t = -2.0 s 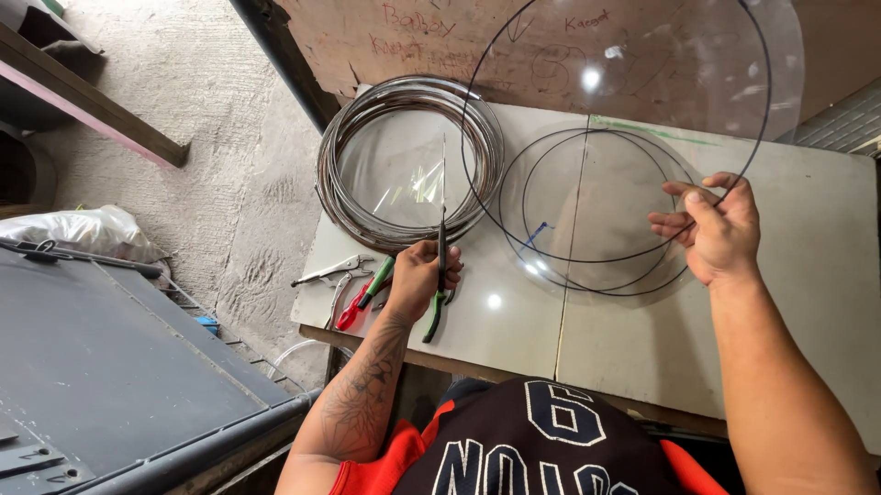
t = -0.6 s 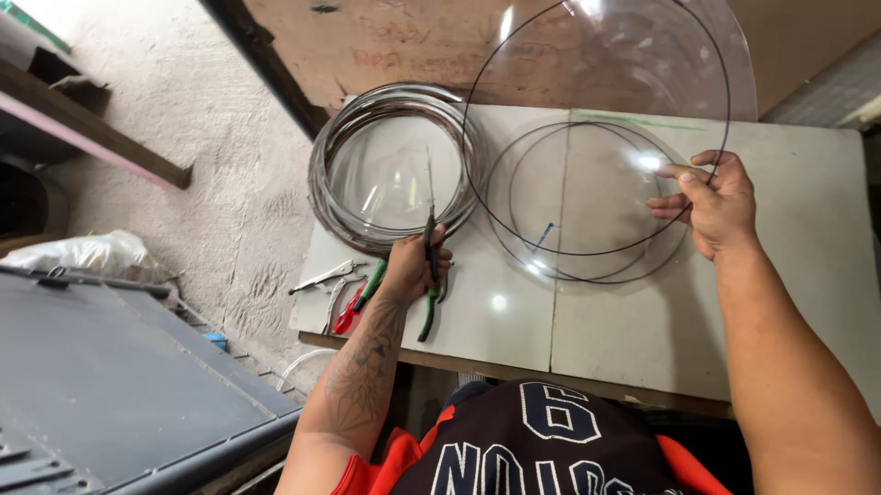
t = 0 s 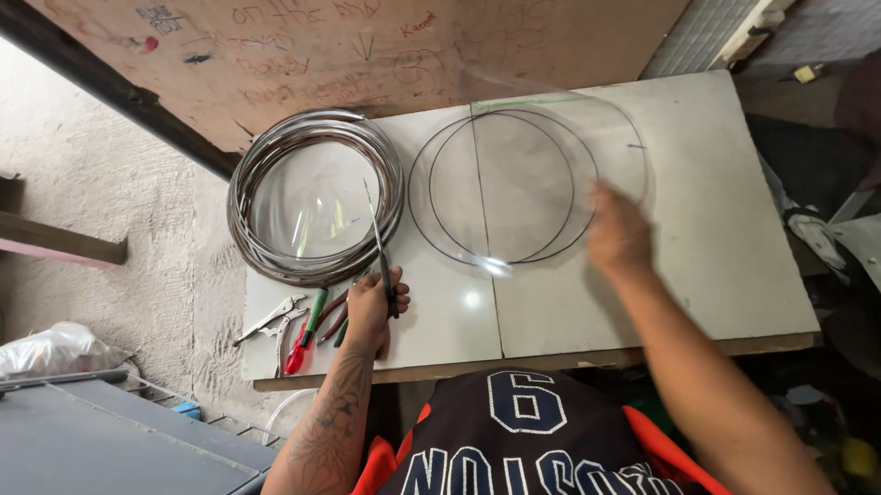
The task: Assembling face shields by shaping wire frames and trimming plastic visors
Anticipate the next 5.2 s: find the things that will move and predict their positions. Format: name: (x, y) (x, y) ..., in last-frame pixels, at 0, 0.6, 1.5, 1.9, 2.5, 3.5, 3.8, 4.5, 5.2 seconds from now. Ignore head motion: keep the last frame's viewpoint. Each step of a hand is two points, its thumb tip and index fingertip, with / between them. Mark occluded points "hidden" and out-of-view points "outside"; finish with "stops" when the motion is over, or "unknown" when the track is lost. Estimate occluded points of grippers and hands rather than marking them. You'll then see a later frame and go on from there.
black-handled scissors: (381, 257) (436, 280) (460, 248) (457, 248) (504, 238) (485, 222) (464, 185) (392, 147) (426, 96)
clear plastic sheet with black ring: (551, 162) (521, 182) (501, 183) (493, 184) stops
clear plastic sheet with black ring: hidden hidden hidden hidden outside outside (756, 72) (643, 136) (578, 171)
left hand: (403, 267)/(399, 280) (457, 299)/(443, 310) (480, 273)/(457, 277) (475, 272)/(454, 274) (524, 269)/(496, 263) (507, 255)/(489, 246) (498, 217)/(472, 204) (457, 189)/(415, 182) (463, 146)/(436, 138)
right hand: (598, 209)/(592, 196) (523, 271)/(516, 241) (554, 236)/(578, 210) (578, 232)/(600, 208) outside outside outside outside (827, 161)/(814, 137)

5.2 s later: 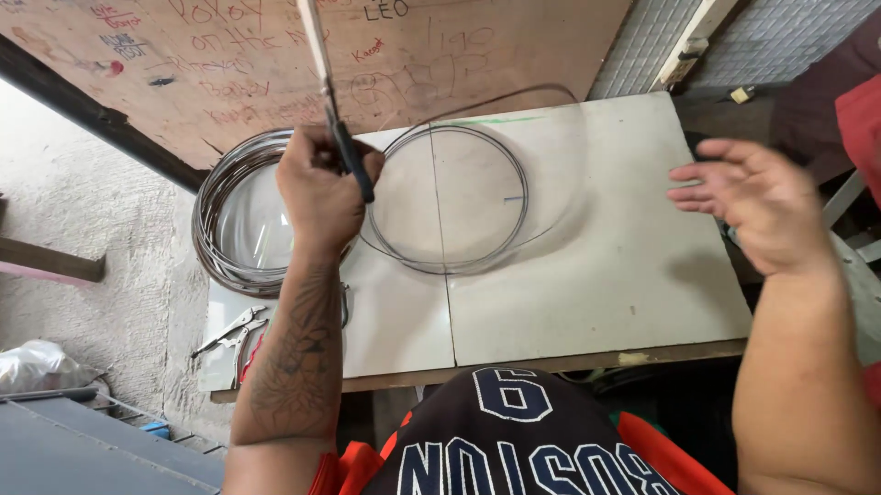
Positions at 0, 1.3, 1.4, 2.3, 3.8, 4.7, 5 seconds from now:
black-handled scissors: (335, 113) (332, 46) (317, 59) (358, 253) (315, 272) (302, 276) (300, 274)
clear plastic sheet with black ring: (468, 179) (431, 192) (446, 181) (613, 54) (460, 84) (438, 104) (440, 103)
left hand: (374, 158)/(347, 150) (343, 105)/(305, 73) (342, 110)/(296, 85) (383, 267)/(379, 265) (340, 292)/(345, 301) (326, 292)/(329, 303) (325, 293)/(329, 303)
right hand: (709, 172)/(701, 150) (562, 195)/(574, 177) (567, 165)/(583, 154) (727, 92)/(747, 74) (519, 175)/(528, 166) (497, 189)/(505, 178) (500, 181)/(508, 168)

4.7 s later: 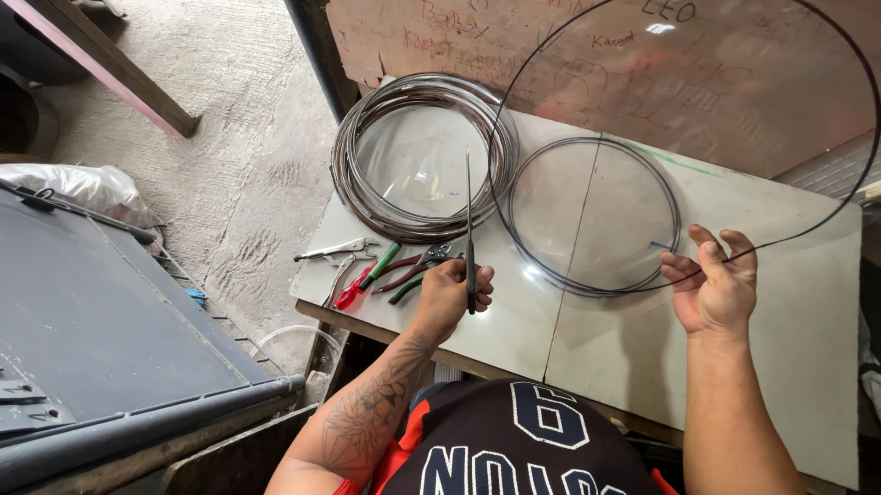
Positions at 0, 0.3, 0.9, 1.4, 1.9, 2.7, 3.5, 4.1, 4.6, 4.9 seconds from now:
black-handled scissors: (469, 241) (467, 239) (465, 233) (459, 231) (457, 223) (456, 218) (455, 202) (489, 215) (510, 173) (533, 185)
clear plastic sheet with black ring: (681, 131) (682, 129) (674, 124) (663, 123) (661, 110) (636, 126) (627, 135) (721, 177) (645, 247) (583, 286)
left hand: (490, 268)/(481, 278) (487, 268)/(481, 277) (485, 267)/(477, 275) (478, 263)/(472, 271) (476, 254)/(468, 264) (477, 243)/(469, 255) (473, 208)/(463, 221) (519, 226)/(511, 232) (512, 232)/(497, 211) (506, 231)/(494, 215)
right hand: (704, 242)/(722, 236) (709, 235)/(729, 227) (713, 228)/(731, 217) (720, 202)/(737, 188) (721, 190)/(736, 175) (707, 187)/(721, 173) (696, 195)/(709, 186) (721, 207)/(740, 201) (876, 322)/(790, 268) (693, 304)/(691, 270)

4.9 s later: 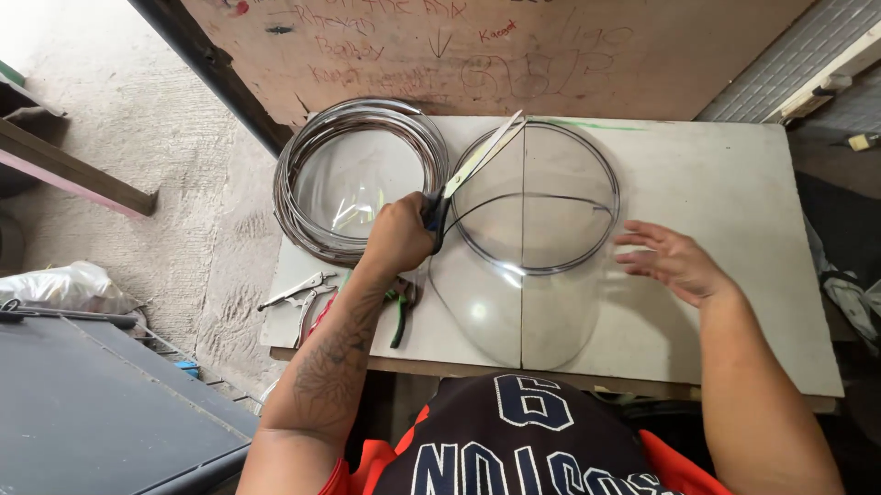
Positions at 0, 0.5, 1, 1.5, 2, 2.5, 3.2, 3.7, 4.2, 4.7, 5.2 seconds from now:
black-handled scissors: (452, 186) (534, 229) (546, 168) (480, 155) (415, 107) (460, 258) (463, 224) (461, 236) (456, 235) (449, 238) (438, 242)
clear plastic sheet with black ring: (523, 268) (542, 261) (577, 254) (575, 221) (642, 163) (681, 118) (660, 148) (652, 142) (643, 144) (633, 147) (627, 150)
left hand: (438, 235)/(425, 222) (497, 257)/(494, 234) (496, 223)/(514, 190) (448, 209)/(446, 198) (441, 157)/(409, 144) (477, 283)/(475, 278) (470, 264)/(479, 257) (476, 270)/(474, 272) (472, 266)/(470, 273) (466, 271)/(462, 281) (455, 271)/(451, 280)
right hand: (633, 259)/(627, 227) (606, 249)/(622, 236) (683, 250)/(605, 281) (661, 272)/(666, 250) (736, 239)/(759, 219) (743, 220)/(771, 199) (729, 236)/(752, 219) (717, 233)/(742, 216) (709, 232)/(734, 214) (703, 234)/(724, 216) (709, 224)/(725, 205)

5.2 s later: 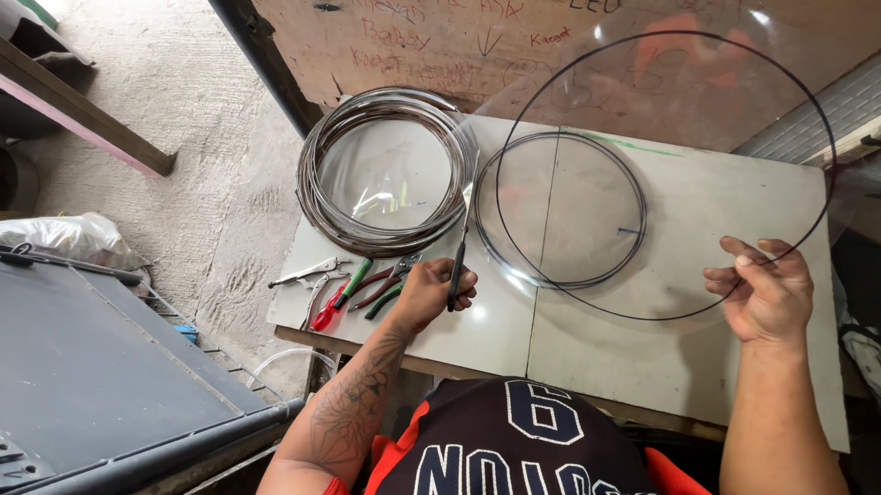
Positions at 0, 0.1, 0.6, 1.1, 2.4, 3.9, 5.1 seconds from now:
black-handled scissors: (461, 243) (460, 240) (446, 237) (427, 235) (405, 203) (448, 264) (562, 270)
clear plastic sheet with black ring: (665, 175) (668, 169) (634, 172) (607, 152) (556, 125) (566, 207) (566, 208)
left hand: (475, 275)/(469, 283) (472, 275)/(467, 283) (459, 268)/(455, 277) (442, 262)/(437, 269) (423, 206)/(418, 223) (469, 287)/(456, 298) (576, 292)/(563, 302)
right hand: (738, 261)/(759, 244) (743, 257)/(766, 240) (731, 230)/(745, 216) (713, 193)/(722, 179) (662, 128)/(663, 109) (591, 262)/(606, 285) outside

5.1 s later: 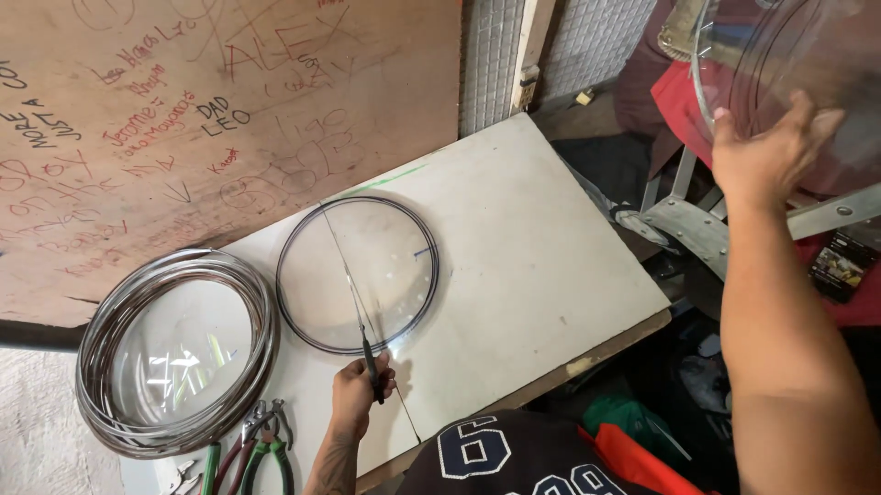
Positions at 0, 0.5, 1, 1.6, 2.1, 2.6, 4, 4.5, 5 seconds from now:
black-handled scissors: (366, 344) (347, 349) (283, 340) (216, 356) (240, 399) (236, 428) (225, 437) stops
clear plastic sheet with black ring and blue mark: (805, 76) (648, 106) (516, 132) (424, 183) (436, 161) hidden (367, 205) (372, 210) (364, 227)
left hand: (388, 354)/(387, 368) (368, 365)/(367, 376) (315, 350)/(323, 353) (262, 371)/(265, 365) (272, 457)/(268, 421) (265, 471)/(262, 449) (260, 473)/(254, 478) (264, 473)/(258, 476) (261, 475)/(247, 493)

